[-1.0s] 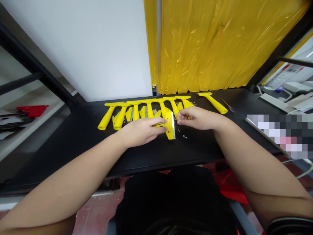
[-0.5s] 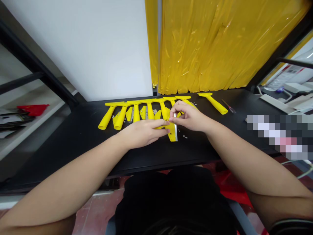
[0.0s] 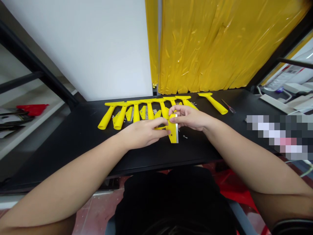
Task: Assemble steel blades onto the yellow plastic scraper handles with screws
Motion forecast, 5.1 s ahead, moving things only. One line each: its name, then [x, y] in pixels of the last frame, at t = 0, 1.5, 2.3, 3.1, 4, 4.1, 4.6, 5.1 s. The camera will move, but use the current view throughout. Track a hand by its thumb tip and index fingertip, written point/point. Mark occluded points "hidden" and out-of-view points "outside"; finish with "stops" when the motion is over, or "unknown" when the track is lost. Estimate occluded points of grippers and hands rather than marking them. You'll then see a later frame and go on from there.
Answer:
yellow scraper with steel blade: [165, 129] [164, 124] [163, 119] [162, 118] [145, 123] [146, 124] [148, 128] [147, 125]
small silver screw: [179, 131] [179, 130] [168, 122] [175, 113] [172, 115] [170, 115] [169, 119] [170, 116]
left hand: [163, 134]/[168, 133] [159, 130]/[166, 128] [159, 126]/[167, 124] [158, 126]/[166, 122] [155, 112]/[151, 104] [157, 114]/[152, 105] [160, 121]/[156, 111] [157, 117]/[154, 108]
right hand: [168, 124]/[170, 116] [182, 131]/[183, 133] [167, 125]/[171, 123] [170, 117]/[176, 115] [169, 119]/[175, 116] [167, 119]/[173, 116] [167, 123]/[177, 113] [174, 123]/[179, 111]

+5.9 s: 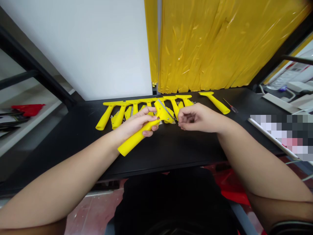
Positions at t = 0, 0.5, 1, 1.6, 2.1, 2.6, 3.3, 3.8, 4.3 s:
yellow scraper with steel blade: [146, 129] [149, 136] [149, 136] [149, 137] [144, 126] [144, 125] stops
small screwdriver: [231, 106] [231, 106] [231, 106] [231, 106] [231, 106] [230, 104] [180, 107] [178, 109] [177, 108]
small silver screw: [179, 125] [167, 115] [168, 118] [162, 111] [158, 106] [158, 106] [152, 101] stops
small silver screw: [168, 119] [173, 128] [173, 128] [178, 134] [167, 117] [167, 115] hidden hidden hidden
left hand: [158, 119]/[155, 111] [164, 126]/[162, 118] [165, 127]/[163, 119] [167, 130]/[164, 122] [155, 118]/[153, 109] [154, 116]/[152, 108] [154, 115]/[147, 105] stops
right hand: [179, 129]/[182, 127] [171, 119]/[168, 118] [169, 119]/[169, 120] [169, 127]/[169, 114] [231, 93]/[234, 95] [232, 102]/[234, 102] [181, 114]/[182, 111] [179, 109]/[178, 111] [178, 109]/[178, 111]

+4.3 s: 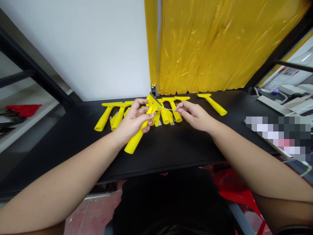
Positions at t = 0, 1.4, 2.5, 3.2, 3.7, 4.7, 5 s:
right hand: [177, 110]/[177, 112] [174, 111]/[175, 113] [175, 109]/[179, 114] [175, 113]/[179, 113] [172, 111]/[180, 118] [175, 112]/[181, 119] [173, 113]/[179, 120]

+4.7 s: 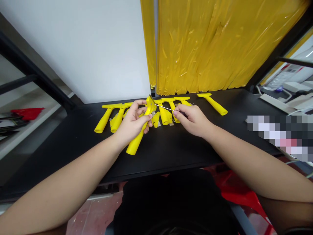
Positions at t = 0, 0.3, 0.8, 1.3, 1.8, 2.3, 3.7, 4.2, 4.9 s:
yellow scraper with steel blade: [142, 127] [143, 127] [142, 128] [142, 128] [142, 127] [143, 126] [143, 122] stops
left hand: [154, 116]/[147, 104] [155, 117]/[147, 106] [154, 117]/[148, 107] [155, 118]/[148, 108] [154, 118]/[148, 109] [154, 118]/[150, 107] [151, 118]/[150, 102] [152, 120]/[153, 105] [153, 122]/[156, 106]
right hand: [173, 113]/[180, 120] [172, 114]/[177, 121] [172, 113]/[175, 117] [171, 113]/[174, 115] [171, 113]/[177, 113] [173, 110]/[176, 120] [172, 111]/[182, 121] [170, 115]/[174, 120] [170, 114]/[179, 123]

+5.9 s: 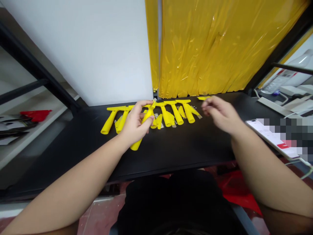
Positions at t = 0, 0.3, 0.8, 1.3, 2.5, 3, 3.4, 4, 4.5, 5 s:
yellow scraper with steel blade: [144, 124] [142, 129] [147, 128] [171, 118] [200, 107] [197, 105] [198, 109] [204, 109] stops
small screwdriver: [205, 106] [271, 102] [187, 144] hidden [204, 103] [189, 103] [188, 105] [212, 95] [205, 101] [206, 101]
second yellow scraper with blade: [205, 99] [205, 99] [205, 99] [205, 99] [205, 99] [205, 99] [205, 99] [215, 107] [214, 105] [213, 105]
left hand: [154, 119]/[153, 104] [156, 119]/[153, 107] [154, 109]/[147, 108] [162, 119]/[150, 112] [163, 129]/[158, 124] [163, 131]/[158, 128] [157, 129]/[156, 129] [152, 125]/[153, 126] stops
right hand: [204, 107]/[204, 109] [252, 107]/[254, 110] [175, 149]/[172, 142] [180, 128]/[180, 122] [199, 107]/[203, 106] [183, 110]/[187, 107] [185, 109]/[187, 106] [204, 100]/[205, 100] [198, 107]/[202, 106] [198, 107]/[207, 103]

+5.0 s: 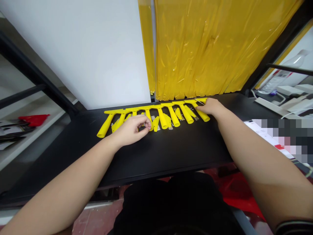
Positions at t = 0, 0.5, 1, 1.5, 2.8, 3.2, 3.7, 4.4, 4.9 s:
small screwdriver: [203, 102] [211, 97] [204, 103] [203, 103] [204, 104] [203, 103] [196, 99] [177, 115] [189, 104]
yellow scraper handle: [186, 112] [186, 112] [186, 112] [186, 112] [186, 112] [186, 112] [186, 112] [166, 113] [142, 126]
left hand: [148, 128]/[149, 130] [148, 128]/[149, 130] [149, 129]/[150, 130] [150, 129]/[150, 131] [150, 130]/[150, 132] [150, 130]/[150, 132] [149, 130]/[150, 131] [157, 128]/[158, 120] [151, 115]/[153, 120]
right hand: [195, 108]/[204, 105] [197, 104]/[206, 99] [196, 108]/[201, 108] [195, 107]/[204, 107] [197, 106]/[206, 104] [197, 106]/[207, 104] [190, 105]/[194, 105] [169, 120]/[171, 113] [186, 105]/[184, 108]

